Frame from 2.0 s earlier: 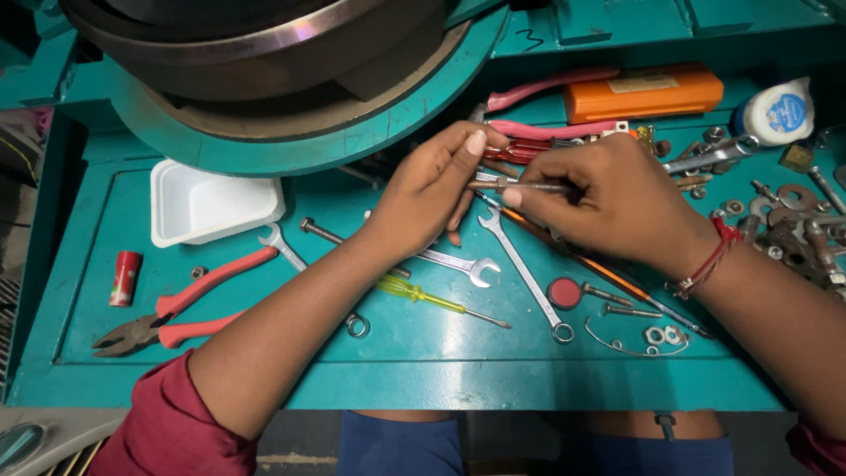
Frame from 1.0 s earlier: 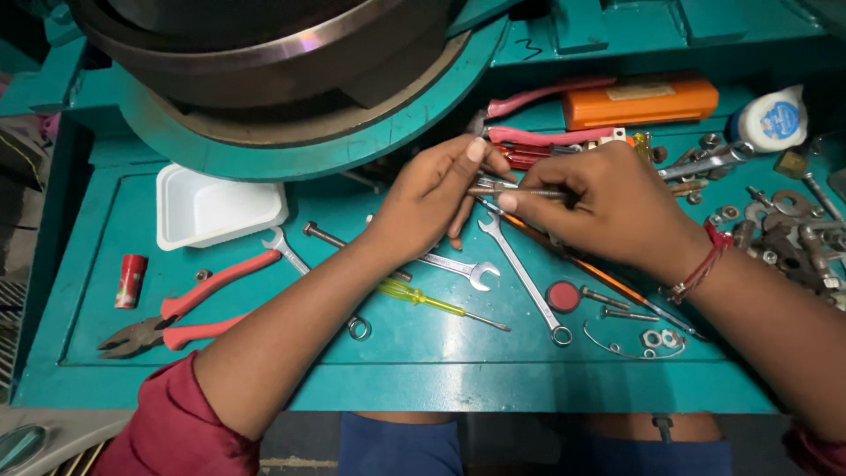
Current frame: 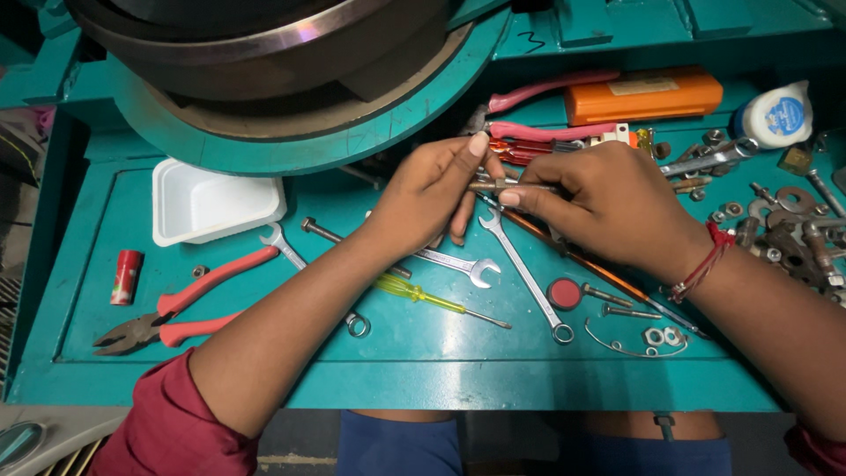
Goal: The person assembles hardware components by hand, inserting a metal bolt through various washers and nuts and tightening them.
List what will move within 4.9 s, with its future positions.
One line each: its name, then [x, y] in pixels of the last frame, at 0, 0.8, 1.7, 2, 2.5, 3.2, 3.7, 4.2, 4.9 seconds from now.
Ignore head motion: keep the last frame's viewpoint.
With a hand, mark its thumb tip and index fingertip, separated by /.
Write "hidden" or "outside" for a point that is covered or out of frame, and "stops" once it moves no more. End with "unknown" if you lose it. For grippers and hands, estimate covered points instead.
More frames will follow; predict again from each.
brownish metal bolt with nut: [516, 186] [509, 186] [509, 189] [517, 188] [509, 185] [513, 181] [531, 170] stops
left hand: [481, 139]/[500, 180] [481, 140]/[500, 178] [485, 146]/[500, 177] [484, 145]/[499, 176] [484, 142]/[508, 156] [463, 144]/[501, 154] [479, 158]/[508, 143] [484, 169]/[485, 151] [491, 175]/[497, 144]
right hand: [508, 200]/[530, 209] [515, 176]/[524, 191] [511, 182]/[523, 194] [509, 200]/[518, 196] [520, 181]/[537, 198] [508, 202]/[544, 213] [516, 194]/[543, 189] [538, 161]/[543, 183] [548, 144]/[560, 190]

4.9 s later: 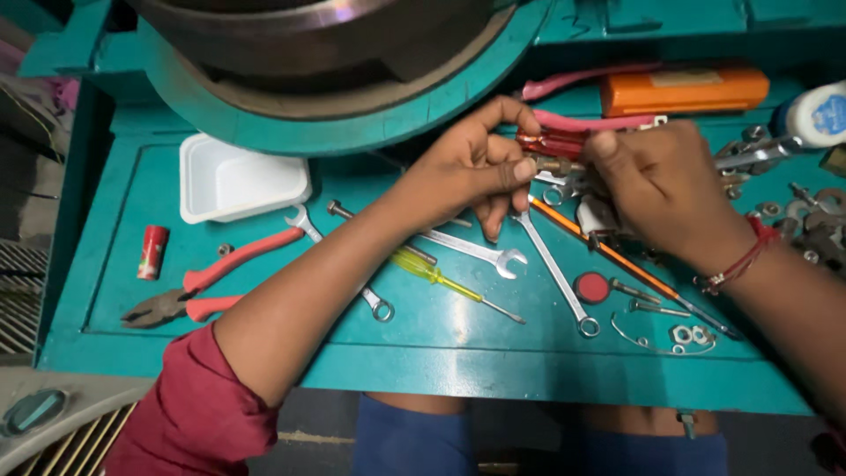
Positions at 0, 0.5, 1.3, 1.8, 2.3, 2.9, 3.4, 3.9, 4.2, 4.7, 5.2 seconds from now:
brownish metal bolt with nut: [566, 167] [571, 156] [566, 156] [562, 163] [568, 161] [573, 167] [573, 167] [567, 167] [571, 169] [571, 173] [554, 184]
left hand: [529, 165]/[534, 134] [529, 148]/[537, 134] [530, 150]/[538, 146] [531, 159]/[540, 155] [534, 154]/[542, 155] [531, 158]/[537, 158] [532, 159]/[537, 160] [529, 162]/[537, 163] [532, 162]/[539, 164] [531, 165]/[555, 141] [530, 179]/[551, 146]
right hand: [590, 136]/[595, 184] [562, 170]/[592, 182] [563, 169]/[566, 155] [568, 166]/[576, 182] [580, 169]/[583, 169] [557, 187]/[581, 170] [563, 191]/[574, 171] [560, 186]/[571, 177] [559, 185]/[574, 179] [558, 191]/[570, 194] [558, 175]/[574, 206]

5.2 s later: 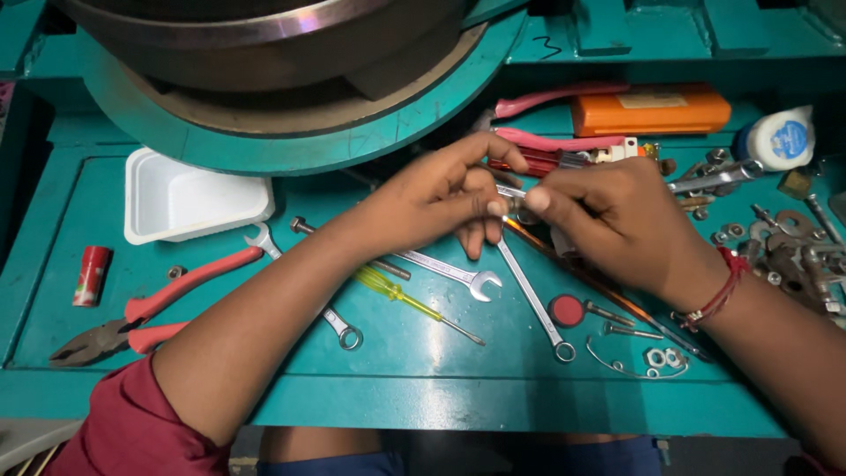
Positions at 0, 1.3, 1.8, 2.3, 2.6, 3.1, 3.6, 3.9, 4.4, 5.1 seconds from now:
brownish metal bolt with nut: [524, 208] [535, 210] [515, 209] [512, 208] [535, 200] [537, 190] [524, 196] [526, 189] [503, 218] [515, 206]
left hand: [500, 202]/[520, 169] [502, 204]/[496, 226] [502, 205]/[500, 226] [501, 200]/[508, 221] [503, 191]/[511, 214] [498, 180]/[505, 208] [497, 183]/[511, 212] [498, 183]/[512, 207] [505, 184]/[514, 208] [505, 186]/[520, 210]
right hand: [527, 199]/[543, 229] [517, 226]/[536, 232] [517, 215]/[543, 243] [516, 213]/[545, 241] [518, 219]/[529, 215] [523, 205]/[535, 212] [521, 215]/[538, 199] [525, 209]/[545, 196] [510, 231]/[508, 189] [514, 221]/[519, 202]

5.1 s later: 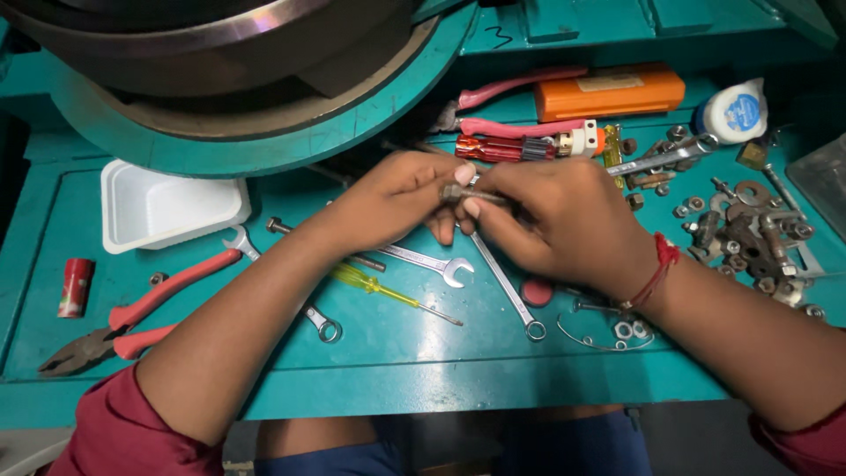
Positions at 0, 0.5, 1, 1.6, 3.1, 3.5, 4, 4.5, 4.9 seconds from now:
brownish metal bolt with nut: [473, 194] [514, 182] hidden hidden hidden hidden hidden hidden hidden
left hand: [465, 176]/[484, 198] [460, 167]/[462, 208] [478, 178]/[466, 214] [488, 181]/[474, 217] [478, 195]/[470, 209] [448, 177]/[444, 185] [441, 191]/[455, 179] [448, 209]/[452, 192] [447, 206]/[455, 193]
right hand: [472, 209]/[477, 191] [564, 210]/[567, 175] outside outside [760, 203]/[740, 174] [536, 182]/[514, 153] [557, 191]/[566, 157] [618, 111]/[633, 108] [656, 103]/[675, 109]

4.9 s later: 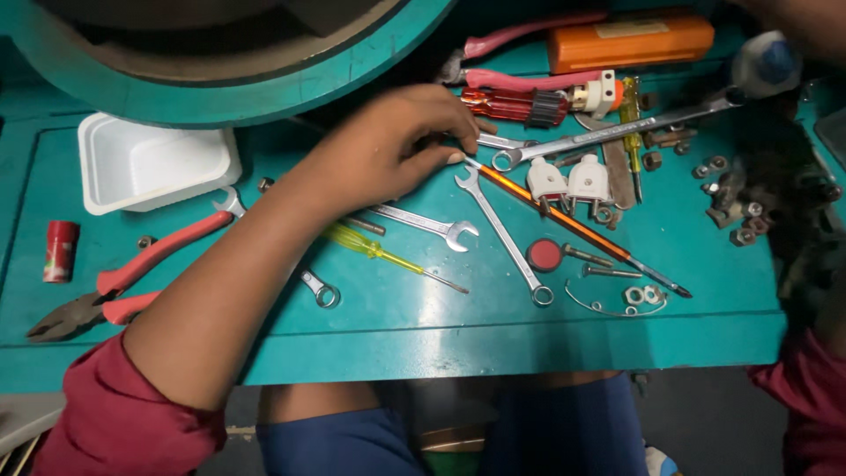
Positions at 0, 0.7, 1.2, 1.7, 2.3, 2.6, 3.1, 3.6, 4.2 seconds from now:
left hand: [458, 161]/[467, 147] [461, 165]/[467, 150] [461, 166]/[469, 152] [427, 160]/[473, 121] [399, 119]/[391, 98] [401, 117]/[379, 47] [424, 151]/[431, 56] [432, 162]/[447, 66] [430, 179]/[452, 88]
right hand: [686, 50]/[706, 58] [664, 45]/[685, 61] [641, 52]/[667, 59] [633, 62]/[662, 78] [632, 62]/[649, 73] [729, 75]/[726, 79] [785, 113]/[766, 106] [776, 120]/[757, 112] [764, 140]/[753, 135]

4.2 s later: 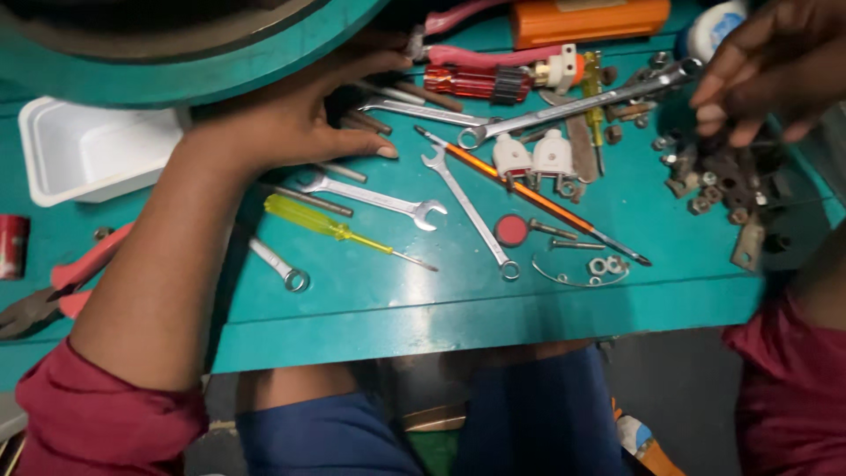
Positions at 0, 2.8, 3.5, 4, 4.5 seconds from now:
long silver threaded bolt: hidden [426, 110] [439, 102] [457, 87] [486, 111]
left hand: [386, 160]/[404, 63] [417, 83]/[416, 70] [426, 80]/[429, 59] [462, 85]/[450, 39] [486, 121]/[488, 78]

